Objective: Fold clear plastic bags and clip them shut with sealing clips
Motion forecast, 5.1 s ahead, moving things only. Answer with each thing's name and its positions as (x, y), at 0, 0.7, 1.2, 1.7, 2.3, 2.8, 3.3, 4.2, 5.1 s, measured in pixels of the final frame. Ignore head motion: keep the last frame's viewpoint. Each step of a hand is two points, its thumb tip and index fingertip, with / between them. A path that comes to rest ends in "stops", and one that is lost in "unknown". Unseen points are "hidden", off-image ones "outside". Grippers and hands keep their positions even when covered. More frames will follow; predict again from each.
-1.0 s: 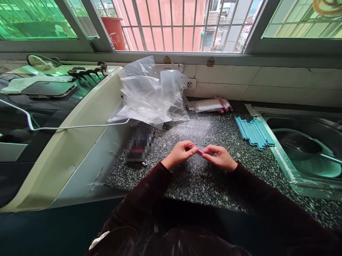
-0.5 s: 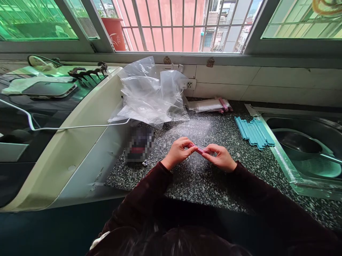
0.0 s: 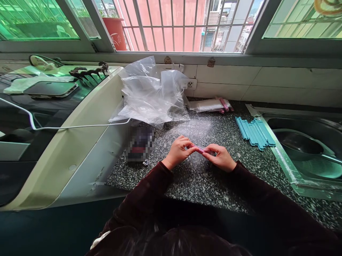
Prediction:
pink sealing clip: (199, 150) (199, 149) (203, 146) (205, 144) (201, 149) (202, 145) (202, 145) (201, 134) (218, 102)
clear plastic bag: (197, 158) (197, 158) (200, 155) (201, 153) (199, 156) (199, 153) (200, 153) (201, 144) (206, 105)
left hand: (198, 148)/(193, 150) (199, 147)/(194, 151) (201, 153)/(197, 152) (196, 149)/(193, 153) (201, 152)/(196, 149) (197, 145)/(193, 145) (197, 145)/(193, 145) (200, 142)/(196, 145) (210, 116)/(209, 109)
right hand: (202, 153)/(203, 154) (202, 153)/(204, 155) (206, 149)/(207, 151) (207, 147)/(209, 150) (203, 154)/(203, 154) (204, 149)/(204, 150) (205, 149)/(206, 151) (210, 139)/(210, 139) (217, 108)/(219, 110)

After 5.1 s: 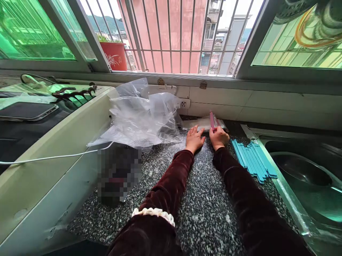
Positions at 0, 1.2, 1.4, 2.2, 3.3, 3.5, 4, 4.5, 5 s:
clear plastic bag: hidden hidden (142, 130) (138, 122) (178, 154) (186, 167) (190, 197) (192, 205) (191, 201)
left hand: (205, 137)/(204, 129) (167, 126)/(169, 123) (133, 108)/(134, 104) (123, 105)/(125, 95) (162, 174)/(164, 175) (171, 189)/(174, 189) (180, 224)/(182, 223) (188, 250)/(191, 223) outside/(206, 222)
right hand: (212, 128)/(214, 130) (181, 127)/(184, 131) (148, 129)/(152, 130) (140, 103)/(139, 104) (200, 178)/(199, 181) (211, 197)/(210, 201) (214, 204)/(212, 199) (211, 180)/(211, 181) (204, 165)/(206, 163)

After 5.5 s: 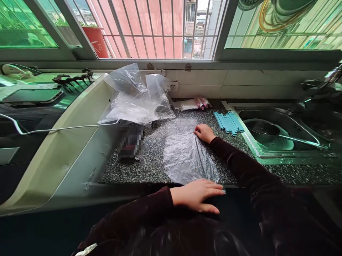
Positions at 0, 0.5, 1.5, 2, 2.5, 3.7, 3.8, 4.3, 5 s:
clear plastic bag: (189, 159) (191, 154) (190, 143) (193, 144) (194, 150) (196, 153) stops
left hand: (218, 214)/(226, 193) (204, 197)/(204, 185) (213, 181)/(212, 163) (199, 151)/(199, 142) (185, 148)/(185, 148) (189, 161)/(189, 161) (189, 162)/(189, 162) (190, 163)/(190, 161) (197, 153)/(195, 142)
right hand: (194, 131)/(195, 131) (196, 125)/(197, 126) (198, 110)/(199, 113) (206, 122)/(207, 125) (211, 154)/(210, 156) (217, 137)/(216, 138) (216, 143)/(215, 144) (215, 163)/(217, 165) (216, 171)/(217, 169)

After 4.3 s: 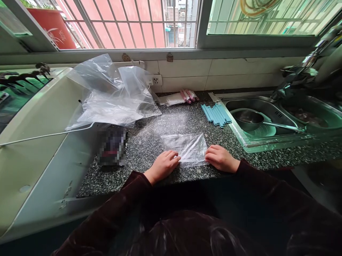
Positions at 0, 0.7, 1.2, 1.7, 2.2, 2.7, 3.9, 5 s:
clear plastic bag: (185, 149) (185, 151) (184, 151) (183, 150) (180, 148) (177, 150) (175, 160) (177, 160)
left hand: (179, 161)/(180, 158) (186, 150)/(184, 138) (178, 151)/(176, 139) (175, 145)/(175, 137) (185, 161)/(187, 151) (183, 160)/(184, 150) (182, 188)/(187, 180) (188, 177)/(186, 160)
right hand: (205, 158)/(207, 160) (206, 166)/(207, 164) (199, 139)/(198, 136) (193, 134)/(193, 134) (190, 134)/(189, 134) (190, 136)/(191, 139) (195, 158)/(196, 161) (191, 151)/(194, 153)

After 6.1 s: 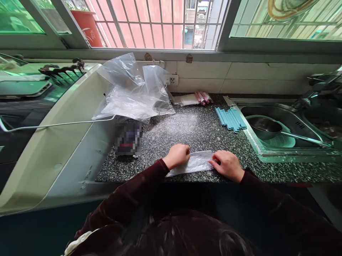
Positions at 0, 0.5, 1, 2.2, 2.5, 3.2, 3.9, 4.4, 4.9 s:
clear plastic bag: (191, 163) (179, 155) (174, 152) (180, 147) (180, 151) (178, 150) stops
blue sealing clip: hidden hidden hidden hidden (219, 115) (219, 115) (215, 116) (208, 119) (208, 120)
left hand: (187, 155)/(187, 157) (175, 149)/(174, 152) (176, 143)/(175, 138) (181, 135)/(181, 137) (183, 137)/(182, 138) (181, 136)/(179, 138) stops
right hand: (209, 159)/(215, 161) (196, 143)/(195, 137) (189, 137)/(191, 138) (185, 133)/(188, 135) (187, 131)/(189, 133) (219, 120)/(223, 120) (218, 123)/(219, 122) (217, 124)/(216, 127) (212, 127)/(216, 126)

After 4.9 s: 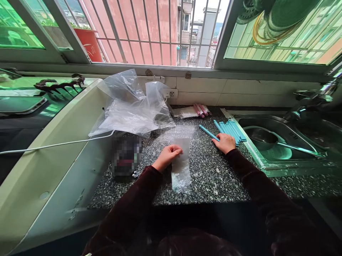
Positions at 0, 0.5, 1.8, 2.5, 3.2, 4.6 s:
clear plastic bag: (181, 165) (182, 167) (179, 168) (179, 171) stops
blue sealing clip: (209, 133) (200, 132) (180, 147) (182, 149) stops
left hand: (183, 150)/(182, 152) (184, 149)/(185, 150) (180, 149)/(182, 152) (181, 145)/(183, 152) (185, 148)/(186, 155) (176, 141)/(182, 153)
right hand: (213, 139)/(217, 138) (207, 138)/(209, 138) (193, 151)/(194, 149) (191, 153)/(191, 149) (190, 154)/(191, 153) (193, 152)/(192, 151)

